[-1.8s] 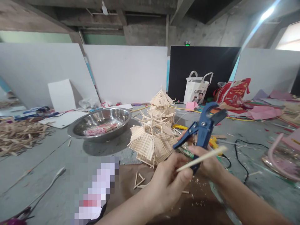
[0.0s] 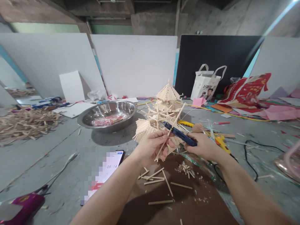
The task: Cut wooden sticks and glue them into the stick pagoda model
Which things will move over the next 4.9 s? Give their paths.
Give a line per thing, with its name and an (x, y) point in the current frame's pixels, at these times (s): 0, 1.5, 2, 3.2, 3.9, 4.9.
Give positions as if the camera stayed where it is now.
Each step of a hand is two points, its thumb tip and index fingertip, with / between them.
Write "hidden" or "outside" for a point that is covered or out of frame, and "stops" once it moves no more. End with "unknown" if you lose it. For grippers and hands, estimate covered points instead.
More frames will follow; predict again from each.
wooden stick: (171, 131) (178, 121) (176, 122) (178, 123) (177, 123) (183, 125)
left hand: (169, 136)/(173, 137) (166, 134)/(167, 138) (169, 134)/(168, 142) (171, 138)/(170, 145) (173, 136)/(172, 143) (176, 141)/(176, 149)
right hand: (186, 147)/(187, 147) (184, 147)/(182, 144) (184, 146)/(180, 140) (186, 149)/(183, 143) (186, 149)/(181, 141) (190, 149)/(179, 135)

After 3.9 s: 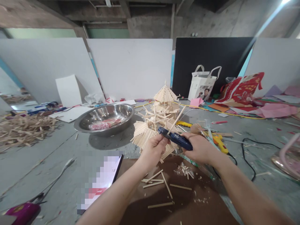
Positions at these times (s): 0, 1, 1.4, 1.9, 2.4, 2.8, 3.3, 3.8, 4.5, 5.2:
blue-handled cutter: (176, 139) (180, 140) (181, 139) (182, 138) (180, 140) (184, 144) (204, 127) (212, 138) stops
wooden stick: (174, 124) (179, 127) (178, 126) (174, 132) (178, 127) (184, 129) (184, 129) (184, 132) (177, 145) (182, 154)
left hand: (170, 138)/(169, 145) (173, 143)/(174, 150) (173, 143)/(174, 150) (169, 137)/(174, 143) (174, 141)/(174, 147) (175, 148)/(176, 156) (177, 143)/(179, 150) (175, 144)/(175, 154) (172, 150)/(170, 156) (179, 156)/(175, 166)
right hand: (184, 150)/(179, 142) (188, 150)/(177, 136) (190, 150)/(177, 135) (190, 149)/(179, 138) (191, 152)/(177, 137) (195, 155)/(176, 139) (203, 133)/(208, 125) (203, 126)/(205, 126) (179, 145)/(178, 145) (189, 135)/(184, 136)

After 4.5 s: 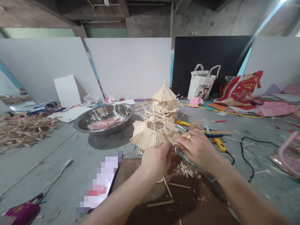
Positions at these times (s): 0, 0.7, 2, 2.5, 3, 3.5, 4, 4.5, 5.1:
wooden stick: (176, 144) (181, 153) (153, 108) (153, 108) (154, 110) (153, 111) stops
left hand: (171, 149)/(169, 155) (178, 155)/(174, 165) (152, 99)/(149, 106) (155, 100)/(152, 105) (155, 108)/(154, 109) (154, 110)/(153, 111) stops
right hand: (178, 144)/(177, 144) (187, 134)/(183, 135) (184, 132)/(181, 132) (184, 133)/(180, 133) (183, 133)/(179, 134) (182, 134)/(178, 134) (182, 134)/(178, 134) (181, 135)/(177, 136) (180, 136)/(176, 138)

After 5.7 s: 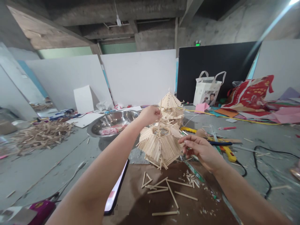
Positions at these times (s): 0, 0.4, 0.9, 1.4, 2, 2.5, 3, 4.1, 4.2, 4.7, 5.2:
wooden stick: (159, 118) (159, 118) (158, 119) (158, 118) (157, 111) (193, 168) (186, 189) (183, 179) stops
chopstick packet in green-printed clear wrapper: hidden hidden hidden hidden hidden hidden (191, 149) (214, 123) (213, 123) (194, 138) (182, 144)
left hand: (161, 116)/(159, 119) (160, 116)/(158, 119) (161, 116)/(157, 120) (160, 116)/(156, 120) (160, 114)/(157, 117) (184, 179)/(178, 187) (179, 195)/(176, 193) (183, 173)/(186, 173) (181, 167)/(184, 164) (182, 159)/(183, 168) (176, 154)/(177, 163)
right hand: (184, 141)/(181, 143) (186, 140)/(182, 141) (187, 138)/(183, 140) (188, 138)/(184, 140) (187, 139)/(183, 140) (199, 133)/(197, 133) (193, 153)/(193, 153) (210, 124)/(209, 125) (209, 124)/(209, 125) (199, 129)/(194, 131) (183, 139)/(178, 142)

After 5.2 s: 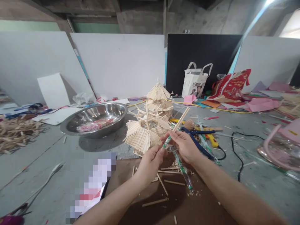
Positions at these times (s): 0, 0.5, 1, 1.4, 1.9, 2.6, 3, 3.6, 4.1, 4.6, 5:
chopstick packet in green-printed clear wrapper: (171, 137) (176, 140) (180, 147) (180, 157) (179, 169) stops
long wooden chopstick: (179, 122) (185, 126) (194, 129) (228, 117) (193, 119) (171, 118) (143, 123) (135, 86) (143, 91) stops
left hand: (165, 148)/(166, 156) (168, 151)/(168, 164) (169, 160)/(167, 169) (164, 167)/(162, 173) (164, 157)/(166, 156) (164, 136)/(161, 124) (161, 126)/(161, 130) (141, 94)/(141, 100) (147, 97)/(147, 101) (148, 97)/(146, 102) (148, 97)/(145, 102)
right hand: (171, 132)/(166, 136) (189, 121)/(188, 125) (206, 114)/(207, 118) (254, 111)/(256, 115) (216, 109)/(214, 111) (192, 120)/(189, 119) (181, 130)/(177, 127) (172, 134)/(167, 134) (170, 137)/(168, 139) (179, 134)/(175, 136) (188, 134)/(187, 132)

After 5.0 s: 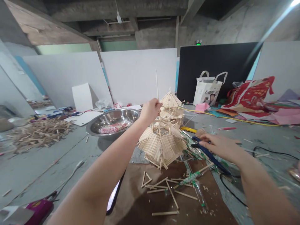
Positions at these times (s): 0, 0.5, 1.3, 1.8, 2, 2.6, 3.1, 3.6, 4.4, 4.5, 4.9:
chopstick packet in green-printed clear wrapper: (194, 176) (194, 176) (194, 176) (194, 176) (194, 176) (194, 176) (194, 176) (194, 176) (194, 176) (194, 176) (183, 181)
long wooden chopstick: (158, 99) (158, 100) (159, 99) (158, 99) (158, 99) (155, 92) (169, 110) (161, 112) (151, 119) (149, 116) (155, 111)
left hand: (161, 104)/(159, 109) (161, 104)/(159, 109) (162, 103)/(159, 109) (160, 105)/(160, 112) (161, 105)/(160, 112) (160, 104)/(159, 111) (166, 127)/(168, 137) (150, 128)/(151, 130) (155, 128)/(155, 131) (155, 129)/(155, 132) (158, 133)/(158, 136)
right hand: (201, 142)/(199, 141) (177, 106)/(175, 106) (158, 98)/(157, 98) (158, 102)/(158, 101) (158, 102)/(158, 101) (155, 101)/(156, 100) (166, 126)/(165, 126) (189, 124)/(186, 122) (193, 141)/(190, 142) (191, 153)/(190, 157) (188, 174)/(185, 178)

